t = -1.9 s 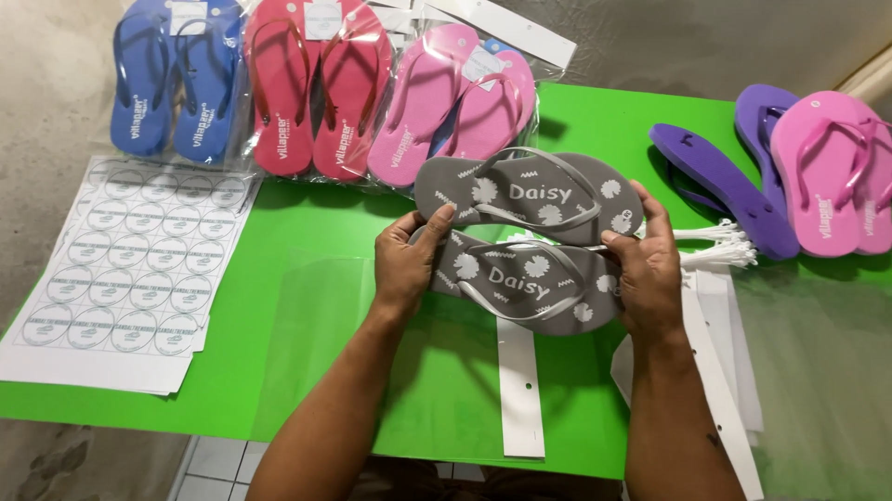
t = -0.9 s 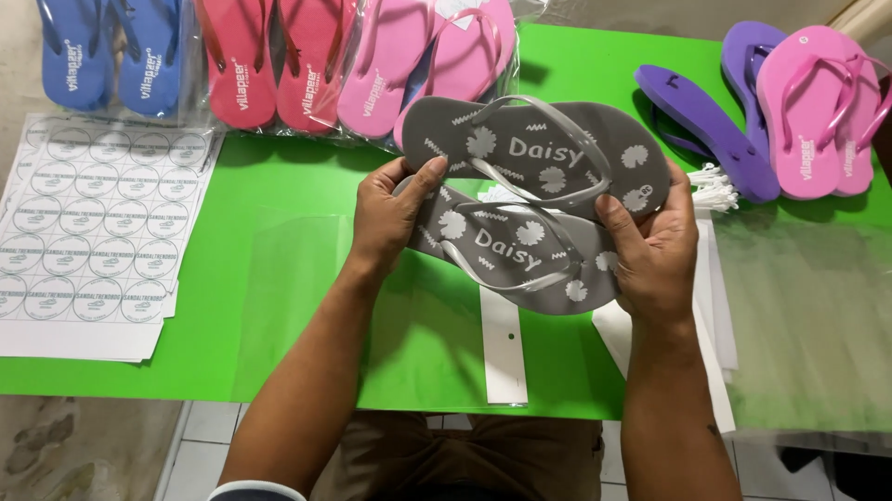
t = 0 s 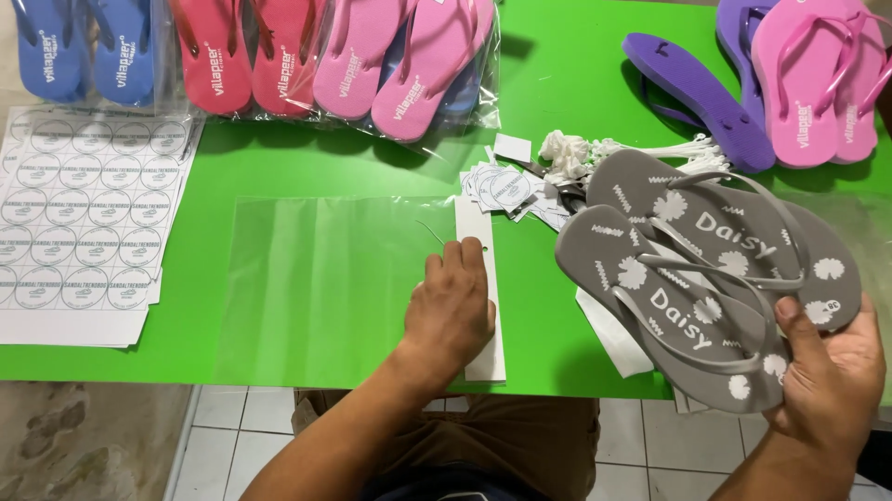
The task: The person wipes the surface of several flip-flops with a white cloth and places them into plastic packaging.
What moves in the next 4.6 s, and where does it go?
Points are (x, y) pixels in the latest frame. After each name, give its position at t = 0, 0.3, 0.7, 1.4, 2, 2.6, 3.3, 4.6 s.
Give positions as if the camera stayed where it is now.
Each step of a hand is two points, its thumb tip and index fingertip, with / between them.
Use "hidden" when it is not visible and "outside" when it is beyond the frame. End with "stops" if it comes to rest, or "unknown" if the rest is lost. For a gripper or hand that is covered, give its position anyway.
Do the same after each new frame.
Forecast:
pair of gray Daisy flip-flops: (704, 271) (688, 274) (691, 286) (598, 319) (585, 293) (507, 310) (474, 305) (429, 276)
clear plastic bag with white header: (362, 289) (351, 290) (340, 282) (330, 261) (326, 270) (353, 247) (361, 246) (354, 238)
left hand: (484, 297)/(475, 268) (506, 318)/(470, 259) (455, 289)/(467, 245) (438, 288)/(443, 260) (460, 284)/(459, 254) (474, 291)/(478, 255) (417, 349)/(415, 302) (455, 327)/(468, 288)
right hand: (785, 297)/(831, 263) (766, 296)/(812, 261) (770, 306)/(818, 267) (673, 292)/(687, 223) (663, 271)/(705, 201) (546, 338)/(597, 249) (560, 323)/(593, 280) (522, 293)/(502, 279)

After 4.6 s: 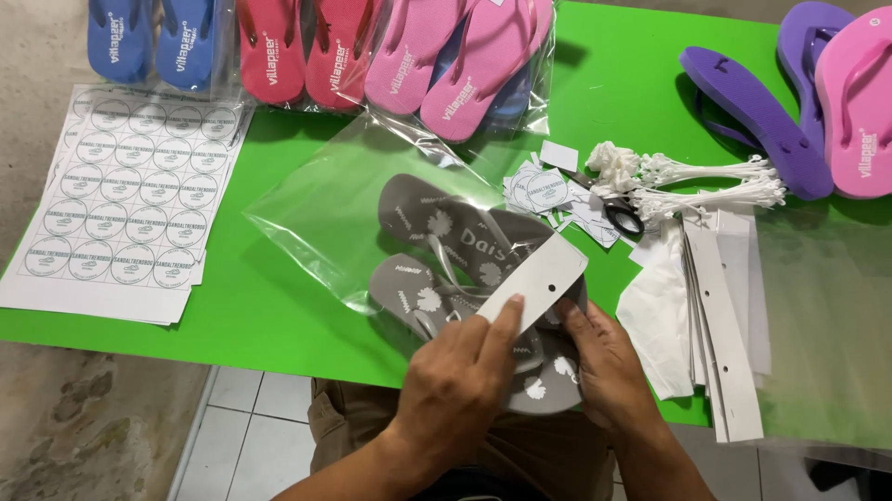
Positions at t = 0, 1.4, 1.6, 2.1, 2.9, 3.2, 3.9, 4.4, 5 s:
pair of gray Daisy flip-flops: (467, 278) (429, 268) (415, 254) (412, 263) (410, 260) (405, 262) (408, 266) (420, 258) (406, 249)
clear plastic bag with white header: (411, 237) (424, 269) (427, 260) (436, 269) stops
left hand: (498, 334)/(515, 295) (569, 343)/(593, 290) (568, 340)/(536, 274) (333, 203)/(321, 191) (318, 194)/(311, 186) (335, 221)/(319, 195) (354, 239)/(328, 186) (356, 236)/(327, 179) (308, 192)/(319, 188)
right hand: (563, 304)/(540, 288) (511, 295)/(517, 260) (554, 339)/(513, 246) (528, 347)/(510, 289) (525, 357)/(506, 281) (500, 346)/(498, 284) (501, 355)/(498, 294) (511, 272)/(517, 275) (502, 334)/(491, 287)

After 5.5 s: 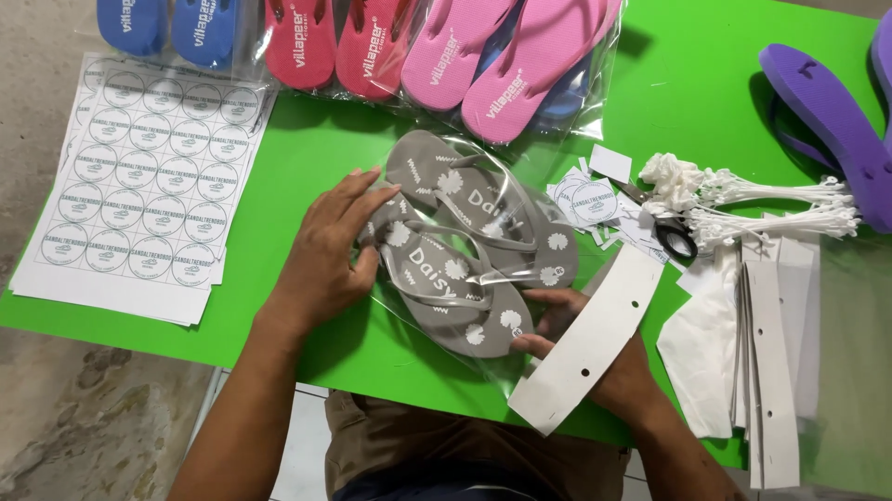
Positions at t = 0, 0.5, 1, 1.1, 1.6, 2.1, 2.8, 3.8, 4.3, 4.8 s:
pair of gray Daisy flip-flops: (463, 244) (470, 247) (476, 244) (476, 243) (456, 286) (467, 290) stops
clear plastic bag with white header: (488, 271) (492, 274) (497, 266) (497, 266) (470, 298) (472, 302) (486, 300) stops
small round-logo paper label: (594, 202) (594, 202) (594, 202) (594, 202) (594, 202) (594, 202) (594, 202) (612, 212) (622, 217) (716, 196)
left hand: (363, 250)/(394, 189) (407, 237)/(408, 172) (445, 215)/(440, 152) (444, 215)/(441, 153) (401, 258)/(384, 192) (392, 255)/(386, 189) (450, 214)/(434, 157) (626, 218)/(620, 174) (600, 197)/(633, 167) (698, 192)/(703, 154)
right hand: (516, 342)/(527, 297) (541, 325)/(562, 295) (505, 340)/(564, 247) (505, 338)/(562, 247) (500, 373)/(536, 270) (662, 298)/(607, 279) (613, 346)/(633, 290) (593, 379)/(583, 350) stops

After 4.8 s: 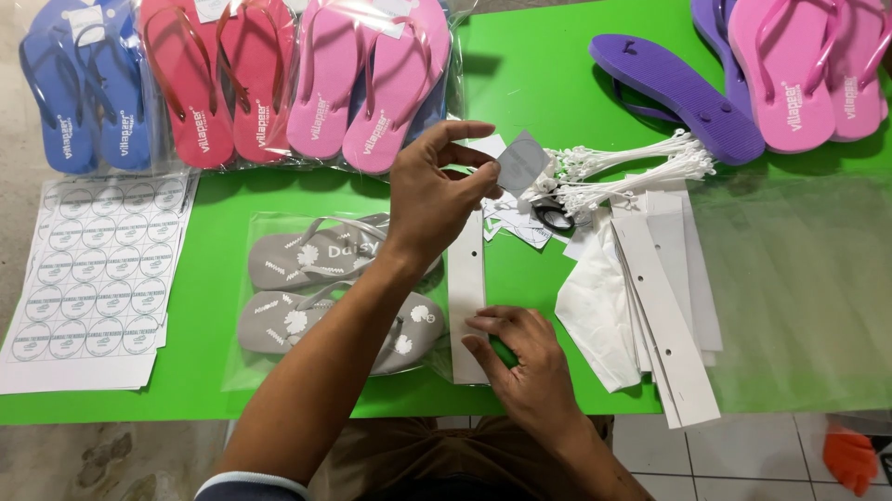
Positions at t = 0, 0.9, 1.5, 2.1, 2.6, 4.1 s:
pair of gray Daisy flip-flops: (332, 289) (332, 289) (332, 289) (302, 303) (308, 301) (302, 309)
clear plastic bag with white header: (351, 299) (351, 299) (349, 297) (326, 304) (331, 303) (357, 306)
small round-logo paper label: (521, 164) (509, 315) (519, 313) (489, 287) (521, 263) hidden
left hand: (497, 164)/(493, 134) (469, 334)/(491, 325) (493, 358)/(479, 352) (459, 357)/(467, 360) (480, 330)/(442, 293) (411, 247)/(396, 225)
right hand: (467, 344)/(468, 326) (520, 323)/(517, 334) (531, 321)/(528, 341) (502, 288)/(507, 317) (536, 263)/(537, 289) (504, 254)/(514, 259)

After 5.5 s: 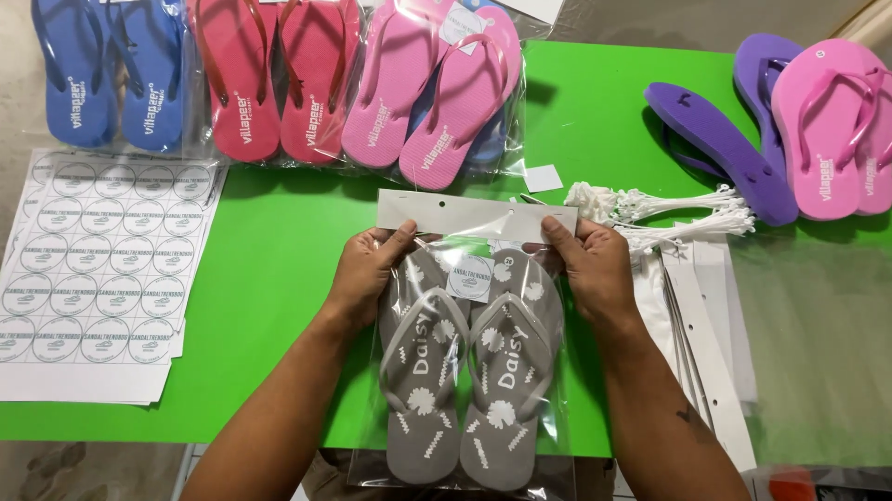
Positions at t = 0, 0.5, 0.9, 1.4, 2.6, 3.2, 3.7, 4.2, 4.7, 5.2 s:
pair of gray Daisy flip-flops: (468, 362) (468, 353) (469, 366) (471, 360) (405, 225) (665, 68) (595, 83) (585, 94) stops
clear plastic bag with white header: (468, 341) (469, 335) (470, 343) (470, 337) (389, 209) (667, 62) (599, 72) (588, 81) stops
small round-logo paper label: (470, 277) (466, 268) (470, 277) (470, 272) (344, 168) (484, 92) (575, 43) stops
left hand: (424, 220)/(417, 240) (406, 213)/(408, 239) (420, 232)/(418, 248) (413, 220)/(419, 253) (245, 180)/(286, 193) (287, 194)/(336, 181) (308, 183)/(349, 184) (326, 177)/(357, 189) (334, 174)/(358, 189) (333, 178)/(365, 194)
right hand: (544, 219)/(543, 235) (556, 212)/(538, 237) (522, 222)/(529, 234) (547, 212)/(532, 227) (472, 288)/(465, 276) (645, 158)/(658, 157) (596, 120)/(608, 130) (626, 95)/(634, 149) (579, 139)/(598, 121) (722, 180)/(756, 143)

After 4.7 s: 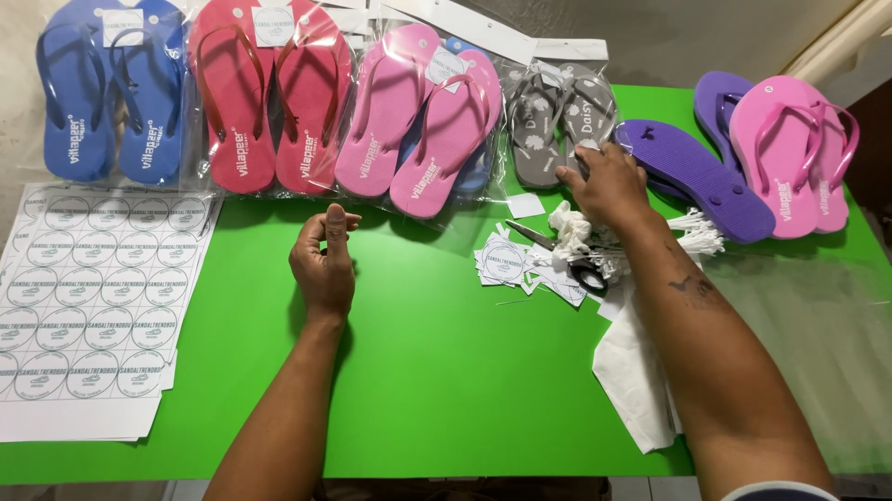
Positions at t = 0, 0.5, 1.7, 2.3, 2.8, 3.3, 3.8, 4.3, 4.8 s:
purple flip-flop: (694, 178) (692, 163) (701, 135) stops
pink flip-flop: (775, 156) (775, 156) (782, 140) (738, 122) (495, 285) (487, 270) (463, 295) (449, 329) (485, 294)
pink flip-flop: (829, 167) (829, 167) (829, 167) (829, 167) (829, 167) (829, 138) (651, 117) (664, 135) (664, 135)
left hand: (333, 203)/(355, 218) (333, 208)/(362, 222) (338, 208)/(365, 224) (405, 232)/(418, 217) (423, 235)/(430, 225) (444, 266)/(435, 224) (433, 244)/(431, 219) (440, 251)/(436, 246) (450, 252)/(441, 257)
right hand: (562, 168)/(578, 151) (695, 203)/(722, 170) (740, 191)/(809, 175) (649, 215)/(675, 163) (782, 159)/(826, 141) (832, 176)/(845, 197) (657, 150)/(720, 122) (476, 239)/(461, 272) (479, 240)/(463, 274)

